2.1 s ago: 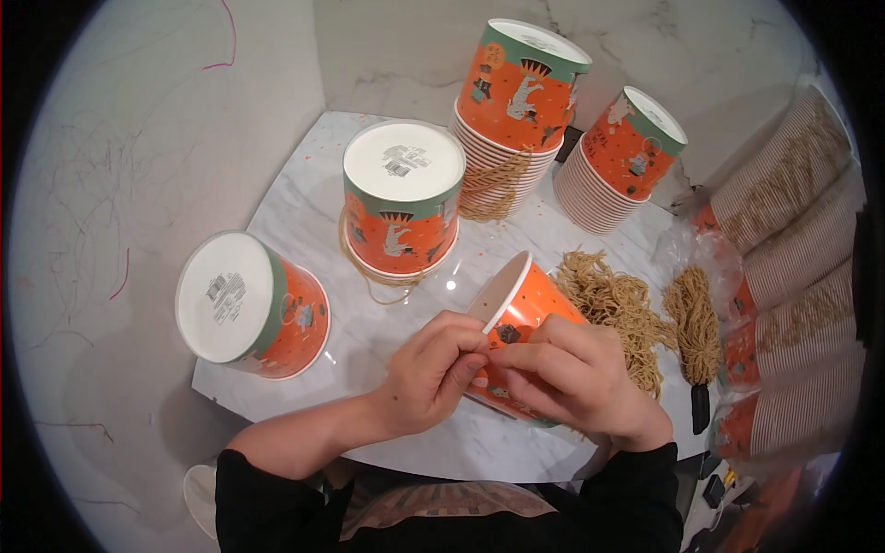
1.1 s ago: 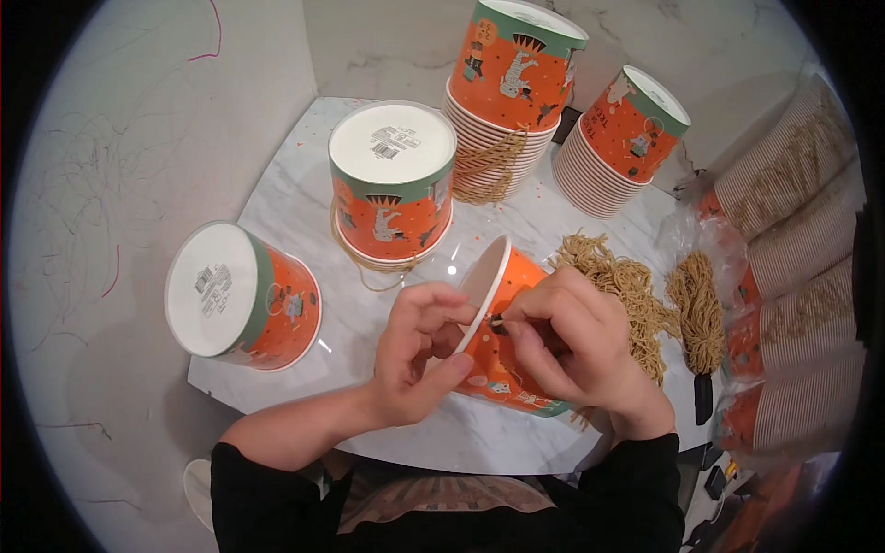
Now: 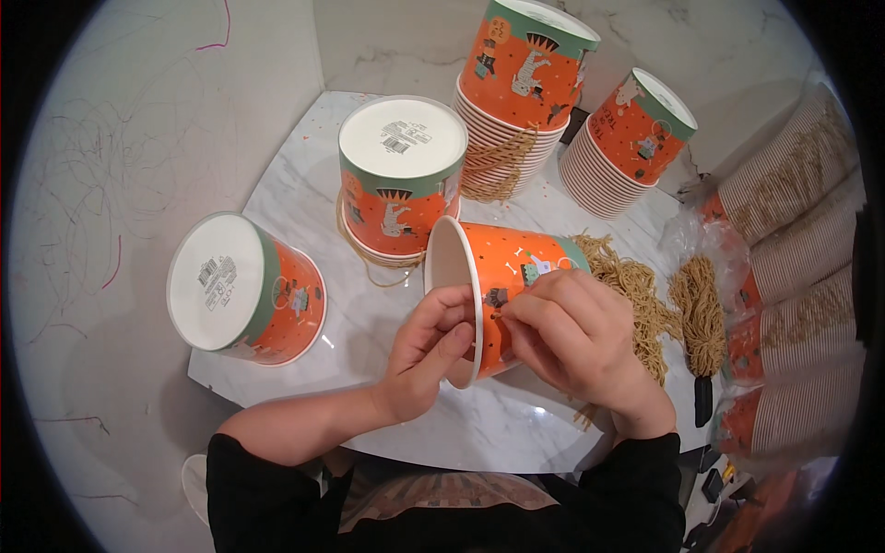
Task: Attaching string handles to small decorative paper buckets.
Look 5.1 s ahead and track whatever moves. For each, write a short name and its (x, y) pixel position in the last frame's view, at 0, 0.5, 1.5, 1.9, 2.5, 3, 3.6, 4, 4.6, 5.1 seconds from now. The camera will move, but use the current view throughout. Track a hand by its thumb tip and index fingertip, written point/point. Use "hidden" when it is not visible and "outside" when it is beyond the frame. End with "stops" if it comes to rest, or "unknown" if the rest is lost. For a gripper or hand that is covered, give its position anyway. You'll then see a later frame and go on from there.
orange and green paper bucket: (501, 290) (498, 291) (494, 291) (483, 307) (535, 397) (554, 436) (542, 420) (538, 408) (549, 405) (549, 405)
tan string: (499, 317) (492, 321) (484, 318) (493, 316) (567, 310) (535, 351) (513, 325) (507, 317) (508, 297) (516, 299)
left hand: (461, 330)/(481, 289) (470, 334)/(486, 303) (470, 334)/(480, 320) (443, 326)/(437, 317) (549, 303)/(552, 289) (520, 352)/(567, 302) (523, 282)/(506, 292) (493, 295)/(483, 285) (504, 298)/(502, 287) (523, 316)/(516, 304)
right hand: (515, 325)/(514, 304) (515, 339)/(509, 315) (519, 346)/(503, 315) (553, 330)/(544, 296) (572, 331)/(569, 300) (554, 381)/(551, 368) (534, 356)/(529, 346) (548, 328)/(544, 319) (552, 299)/(550, 289) (548, 309)/(547, 292)

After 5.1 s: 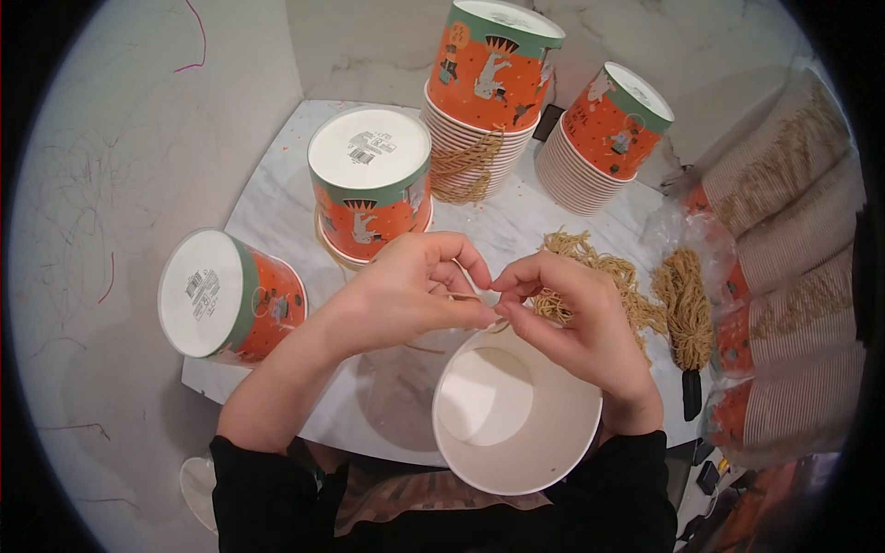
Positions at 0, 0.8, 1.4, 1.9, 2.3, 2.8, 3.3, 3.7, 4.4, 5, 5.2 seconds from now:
orange and green paper bucket: (514, 404) (505, 414) (499, 410) (498, 398) (496, 401) (495, 403) (499, 403) (498, 397) stops
tan string: (478, 300) (485, 328) (486, 312) (485, 303) (485, 305) (484, 301) (490, 300) (490, 297) (482, 290) (496, 298) (496, 297)
left hand: (487, 316)/(481, 304) (479, 311)/(484, 314) (486, 316)/(487, 305) (476, 296)/(479, 283) (477, 310)/(482, 298) (474, 308)/(478, 294) (476, 301)/(470, 293) (477, 304)/(481, 298) (467, 282)/(469, 278) (480, 287)/(483, 270) (485, 305)/(489, 287)
right hand: (511, 309)/(509, 292) (490, 348)/(503, 328) (501, 336)/(503, 321) (501, 300)/(502, 292) (497, 304)/(500, 298) (498, 308)/(501, 296) (499, 307)/(503, 295) (498, 305)/(502, 298) (507, 303)/(505, 289) (514, 297)/(515, 287) (514, 300)/(514, 288)

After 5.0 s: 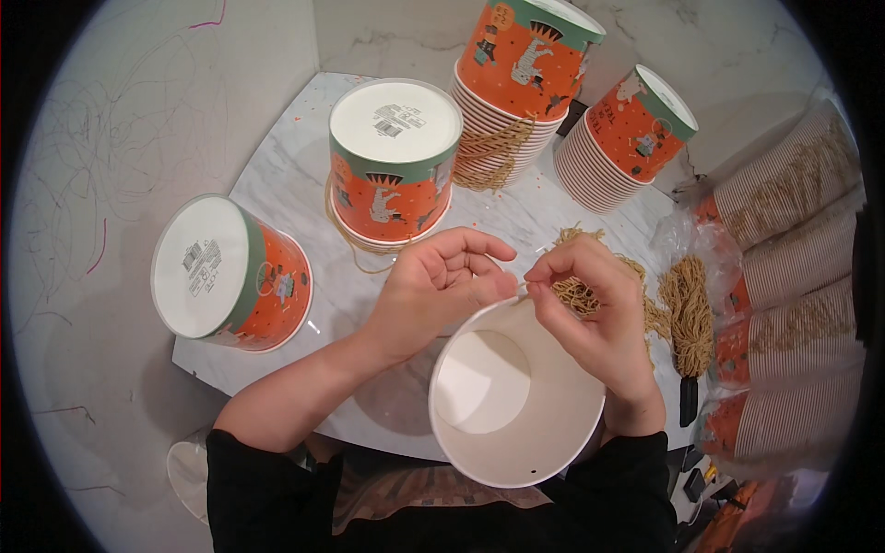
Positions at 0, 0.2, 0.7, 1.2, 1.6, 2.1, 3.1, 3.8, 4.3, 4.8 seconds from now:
orange and green paper bucket: (514, 388) (515, 392) (515, 392) (517, 392) (517, 393) (517, 393) (515, 404) (515, 417) (509, 400) (488, 416)
tan string: (521, 290) (521, 290) (520, 292) (514, 290) (506, 284) (504, 287) (509, 285) (506, 290) (465, 262) (456, 277)
left hand: (506, 278)/(508, 260) (509, 298)/(512, 279) (496, 294)/(499, 283) (482, 279)/(494, 257) (488, 293)/(492, 279) (497, 301)/(495, 290) (498, 275)/(495, 274) (498, 268)/(489, 241) (433, 222)/(415, 218) (432, 234)/(417, 237)
right hand: (539, 290)/(542, 281) (540, 294)/(541, 282) (547, 302)/(550, 291) (563, 299)/(565, 289) (532, 296)/(534, 278) (526, 301)/(531, 290) (526, 296)/(524, 294) (509, 284)/(509, 287) (510, 301)/(515, 302) (480, 310)/(483, 323)

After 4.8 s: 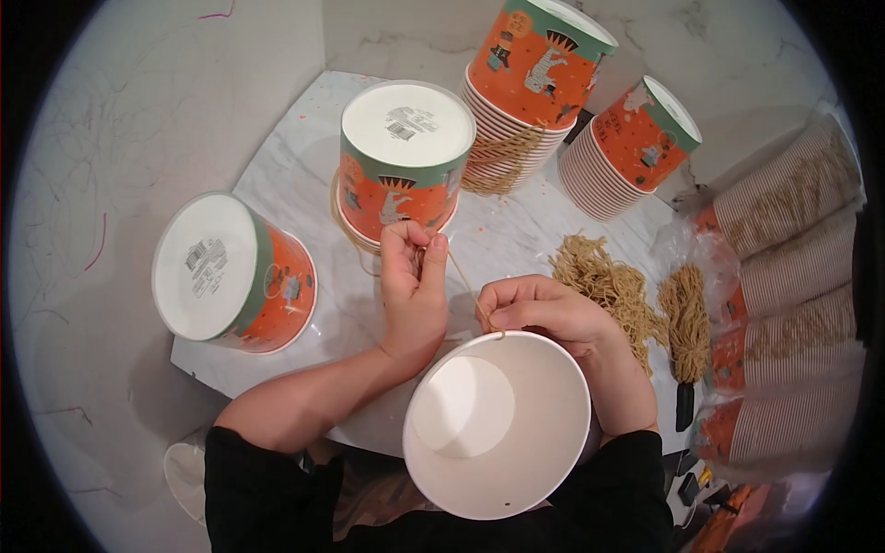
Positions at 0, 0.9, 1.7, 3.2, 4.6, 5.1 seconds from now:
orange and green paper bucket: (495, 420) (481, 438) (509, 407) (502, 319) (558, 376) (546, 358)
tan string: (465, 282) (483, 316) (610, 279) (583, 269) (600, 313) (579, 306)
left hand: (441, 239)/(426, 242) (497, 270)/(487, 249) (493, 325)/(490, 339) (524, 441)/(560, 403) (576, 327)/(567, 323) (541, 342)/(552, 279)
right hand: (489, 315)/(492, 328) (495, 280)/(470, 324) (758, 231)/(757, 234) (647, 320)/(640, 300) (617, 326)/(624, 312) (586, 315)/(598, 305)

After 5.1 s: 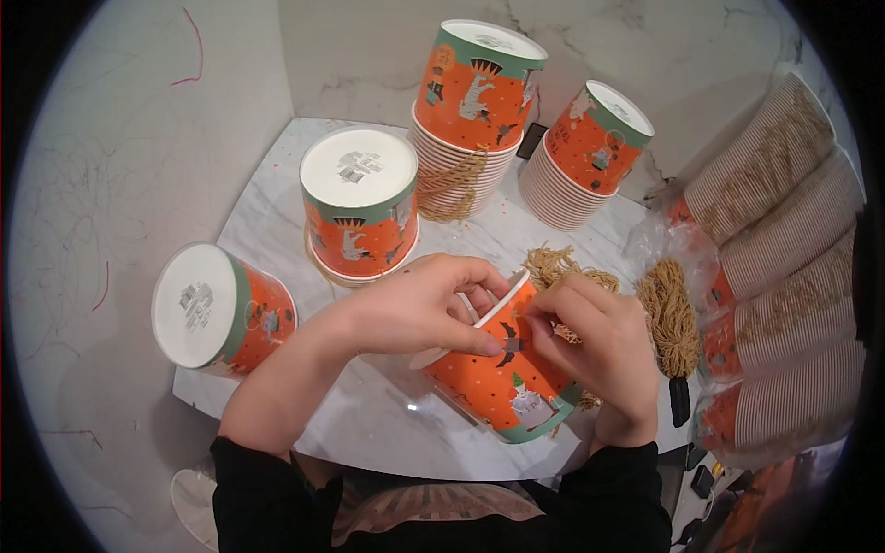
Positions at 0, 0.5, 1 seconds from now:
left hand: (493, 353)/(504, 293) (498, 341)/(514, 297) (500, 321)/(516, 322)

